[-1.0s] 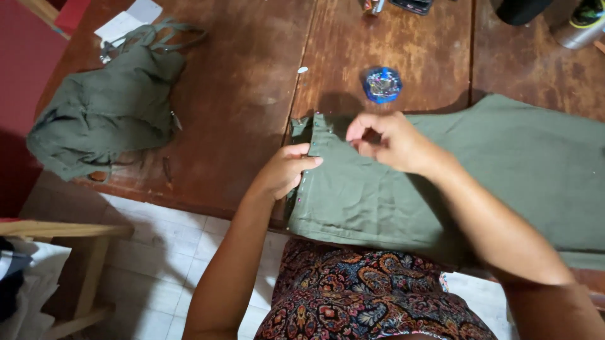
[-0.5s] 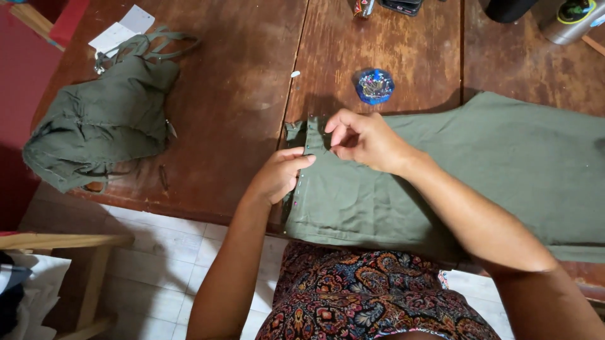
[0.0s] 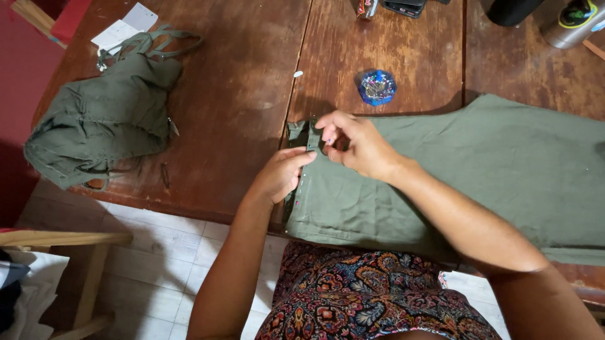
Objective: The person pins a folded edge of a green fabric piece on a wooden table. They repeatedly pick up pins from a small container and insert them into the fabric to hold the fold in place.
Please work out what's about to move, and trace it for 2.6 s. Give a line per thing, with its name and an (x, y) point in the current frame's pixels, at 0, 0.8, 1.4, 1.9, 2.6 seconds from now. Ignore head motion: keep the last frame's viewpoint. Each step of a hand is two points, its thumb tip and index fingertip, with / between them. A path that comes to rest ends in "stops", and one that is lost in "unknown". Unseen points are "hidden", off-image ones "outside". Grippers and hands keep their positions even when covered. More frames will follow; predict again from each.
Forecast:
left hand: (316, 157)/(315, 152) (322, 158)/(319, 152) (331, 166)/(331, 153) (332, 166)/(331, 150) (333, 170)/(332, 157)
right hand: (324, 150)/(320, 132) (325, 148)/(326, 141) (328, 143)/(329, 138) (328, 145)/(330, 140) (327, 148)/(330, 144)

